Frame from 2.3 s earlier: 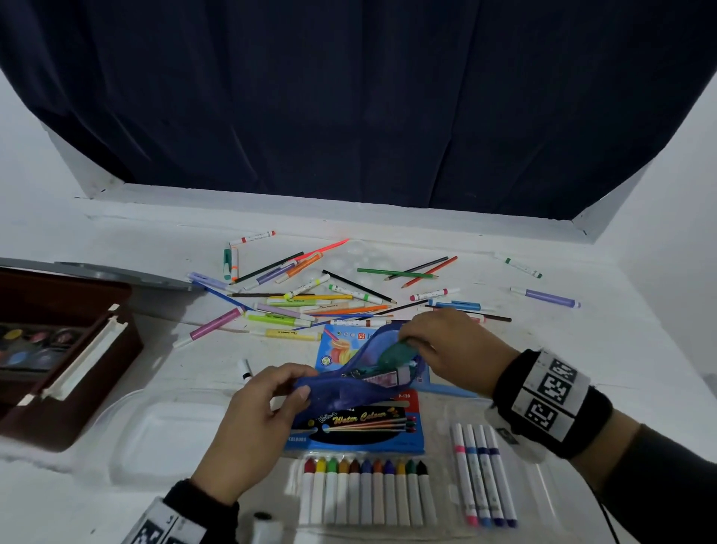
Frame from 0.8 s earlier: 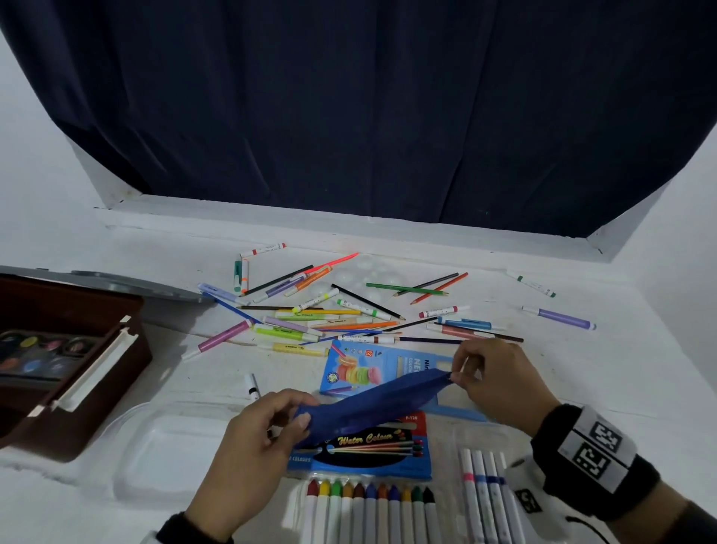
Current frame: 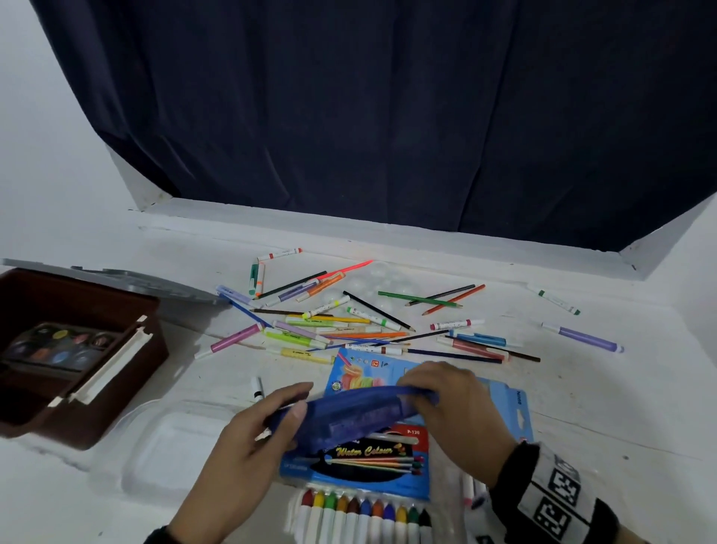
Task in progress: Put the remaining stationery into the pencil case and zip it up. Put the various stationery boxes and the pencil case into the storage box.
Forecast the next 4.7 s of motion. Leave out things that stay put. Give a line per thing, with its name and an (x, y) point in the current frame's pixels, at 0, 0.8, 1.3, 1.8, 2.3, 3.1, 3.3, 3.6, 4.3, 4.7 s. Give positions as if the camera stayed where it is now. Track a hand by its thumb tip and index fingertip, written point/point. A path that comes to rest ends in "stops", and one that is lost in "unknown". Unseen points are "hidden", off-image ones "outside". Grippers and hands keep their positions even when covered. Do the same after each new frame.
blue translucent pencil case: (350, 413) (137, 359) (55, 322) (74, 330) (86, 334) (76, 339) stops
light blue neon pencil box: (417, 379) (417, 379) (417, 379) (417, 379) (417, 379) (417, 379) (417, 379) (417, 379) (407, 394) (413, 397)
left hand: (296, 408)/(315, 389) outside outside outside outside/(4, 332) outside/(20, 331) (64, 348)/(84, 352) (175, 381)/(189, 372) (381, 383)/(387, 363) (394, 402)/(409, 366)
right hand: (405, 392)/(396, 401) (150, 351)/(132, 353) (26, 307)/(32, 307) (91, 344)/(89, 343) (88, 363)/(97, 348) (114, 358)/(107, 345) (182, 372)/(176, 359) (294, 402)/(287, 395) (458, 409)/(469, 363) (469, 428)/(482, 372)

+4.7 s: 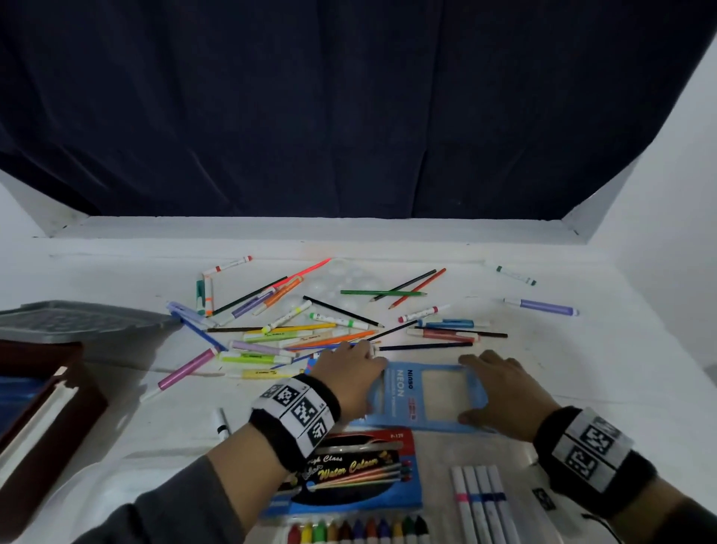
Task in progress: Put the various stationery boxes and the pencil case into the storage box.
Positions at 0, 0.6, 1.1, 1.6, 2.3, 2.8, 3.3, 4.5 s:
light blue neon pencil box: (392, 395) (390, 371) (394, 359) (353, 435) (138, 485) (193, 485) (240, 473) (313, 498)
red and blue watercolour box: (347, 471) (347, 471) (347, 471) (347, 471) (354, 463) (377, 439) (416, 441) (416, 441)
clear tray of white markers: (358, 532) (358, 532) (358, 532) (358, 532) (358, 532) (358, 532) outside (436, 529)
white marker with black band: (222, 424) (222, 424) (222, 424) (222, 424) (222, 424) (287, 406) hidden (263, 387)
left hand: (374, 406)/(384, 365) (397, 357)/(396, 348) (383, 353)/(393, 313) (334, 427)/(344, 387) (64, 497)/(63, 458) (111, 509)/(115, 445) (173, 509)/(184, 439) (305, 522)/(299, 447)
right hand: (452, 419)/(457, 359) (491, 375)/(490, 321) (493, 311)/(478, 317) (401, 408)/(398, 380) (241, 501)/(231, 479) (269, 460)/(291, 407) outside/(291, 503) outside/(326, 460)

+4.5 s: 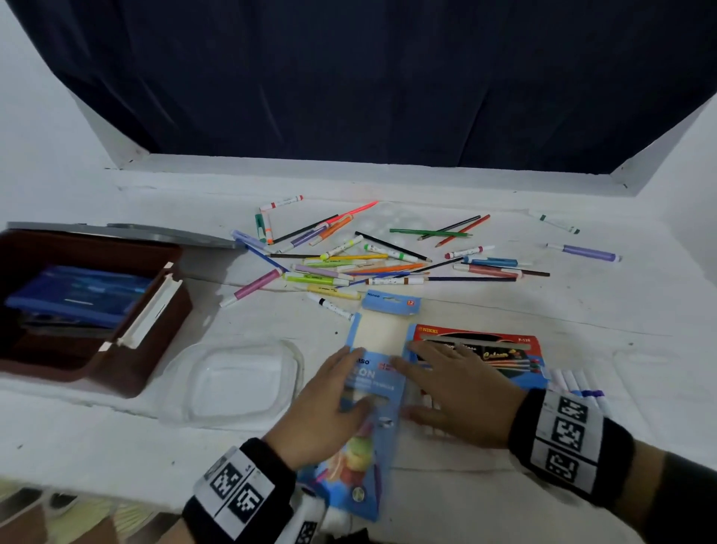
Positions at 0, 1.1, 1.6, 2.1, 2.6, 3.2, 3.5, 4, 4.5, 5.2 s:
black pencil: (392, 246) (392, 246) (392, 246) (392, 246) (392, 246) (375, 241) (373, 221) (397, 221) (431, 211) (401, 286)
dark green pencil: (305, 229) (305, 229) (305, 229) (305, 229) (305, 229) (316, 222) (316, 219) (324, 222) (316, 207) (330, 284)
left hand: (375, 394)/(366, 342) (386, 334)/(382, 314) (384, 314)/(382, 305) (315, 246)/(314, 249) (303, 235)/(303, 232) (310, 245)/(304, 240) (315, 240)/(303, 233) (321, 220)/(318, 220) (316, 208)/(312, 208) (347, 295)/(360, 301)
right hand: (400, 411)/(389, 354) (407, 374)/(390, 342) (402, 341)/(390, 315) (393, 289)/(387, 279) (366, 250)/(372, 258) (383, 244)/(391, 242) (375, 227)/(370, 217) (391, 230)/(394, 221) (428, 208)/(421, 217) (395, 277)/(394, 284)

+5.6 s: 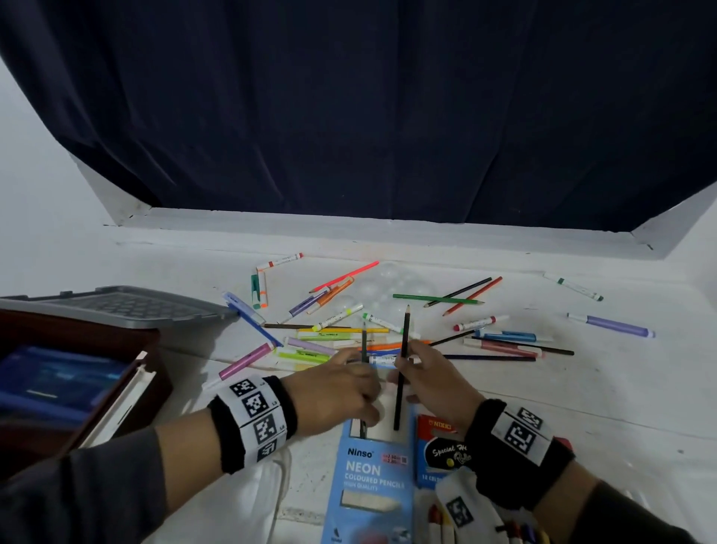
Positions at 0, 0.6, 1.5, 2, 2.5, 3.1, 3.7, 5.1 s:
black pencil: (402, 368) (389, 386) (356, 411) (355, 436) (356, 448) stops
dark green pencil: (364, 376) (363, 388) (349, 407) (351, 424) (352, 423) hidden hidden hidden
dark navy pencil: (491, 358) (491, 358) (491, 358) (491, 358) (491, 358) (491, 358) (495, 356) (360, 418)
dark brown pencil: (538, 347) (538, 347) (538, 347) (538, 347) (538, 347) (538, 347) (518, 343) (408, 390)
left hand: (337, 408)/(359, 426) (356, 417)/(356, 399) (337, 475)/(329, 444) (348, 473)/(338, 445) (349, 477)/(344, 445) (460, 413)/(460, 381) (457, 355)/(460, 349) (363, 365)/(369, 358)
right hand: (396, 356)/(393, 363) (387, 387)/(391, 384) (352, 433)/(360, 421) (372, 443)/(356, 427) (382, 463)/(354, 439) (497, 395)/(487, 382) (549, 342)/(539, 342) (405, 393)/(401, 392)

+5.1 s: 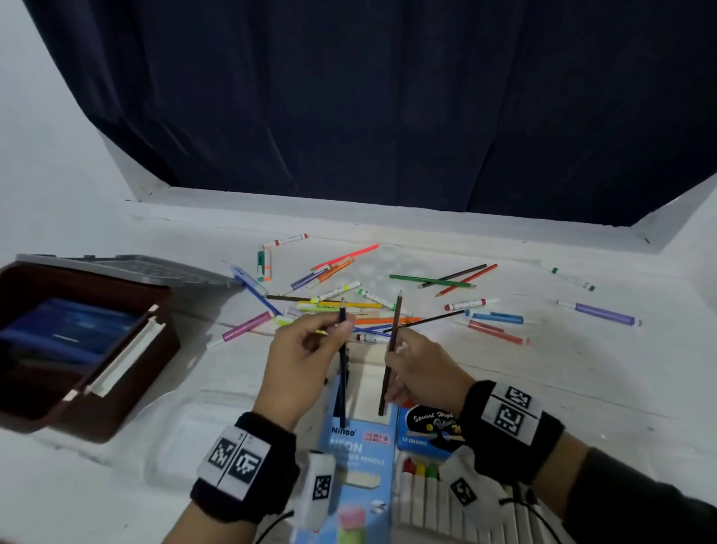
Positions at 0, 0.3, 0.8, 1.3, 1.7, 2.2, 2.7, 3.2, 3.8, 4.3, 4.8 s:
dark navy pencil: (342, 368) (353, 357) (355, 360) (351, 369) (350, 376) (347, 382) (347, 397) stops
dark brown pencil: (391, 353) (379, 358) (366, 376) (361, 388) (352, 405) (353, 402) stops
left hand: (348, 322)/(354, 317) (363, 316)/(368, 309) (363, 379)/(372, 362) (352, 423)/(363, 395) (356, 440)/(356, 407) (350, 447)/(350, 412) (349, 447)/(349, 428) (352, 427)/(353, 414) (279, 332)/(280, 337) (287, 320)/(290, 310) (285, 319)/(286, 308)
right hand: (388, 355)/(385, 355) (378, 360)/(376, 352) (373, 387)/(374, 377) (369, 414)/(352, 393) (377, 409)/(350, 382) (380, 420)/(351, 395) (382, 423)/(359, 410) (374, 421)/(347, 406) (359, 355)/(359, 362) (332, 330)/(331, 331) (332, 330)/(336, 324)

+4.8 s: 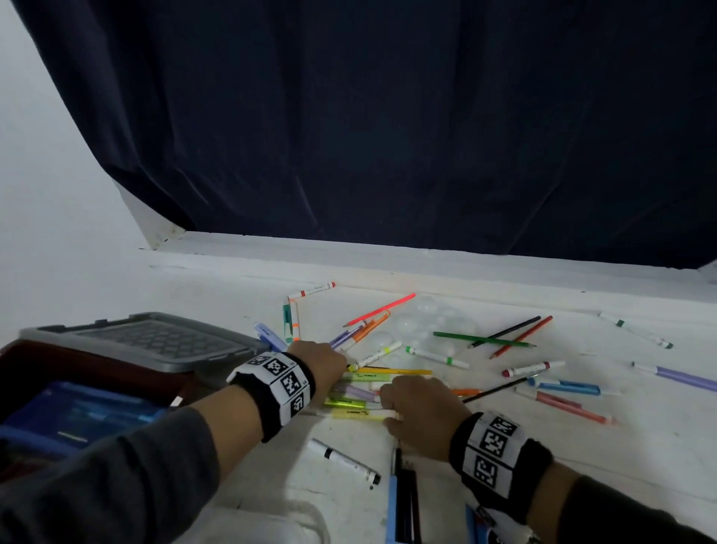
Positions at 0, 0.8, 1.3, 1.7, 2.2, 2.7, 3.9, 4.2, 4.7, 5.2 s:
lime green highlighter: (345, 403) (248, 469) outside outside outside stops
pale yellow highlighter: (358, 415) (385, 441) (300, 534) outside outside stops
pink highlighter: (276, 404) (276, 404) (276, 404) (276, 404) (276, 404) (276, 404) hidden hidden hidden (281, 370)
lilac highlighter: (361, 394) (361, 394) (361, 394) (361, 394) (361, 394) (361, 394) (361, 394) (349, 389) (349, 373) (386, 383)
clear plastic container: (258, 527) (258, 527) (258, 527) (258, 527) (258, 527) outside (321, 542) stops
left hand: (324, 396)/(325, 383) (202, 508)/(210, 491) outside outside outside outside (303, 388)/(292, 375) (302, 390)/(293, 378) (314, 361)/(305, 358) (282, 353)/(280, 329)
right hand: (383, 413)/(385, 403) (427, 459)/(428, 457) outside outside outside outside (378, 398)/(372, 395) (370, 388)/(366, 388) (367, 388)/(373, 385) (364, 418)/(381, 336)

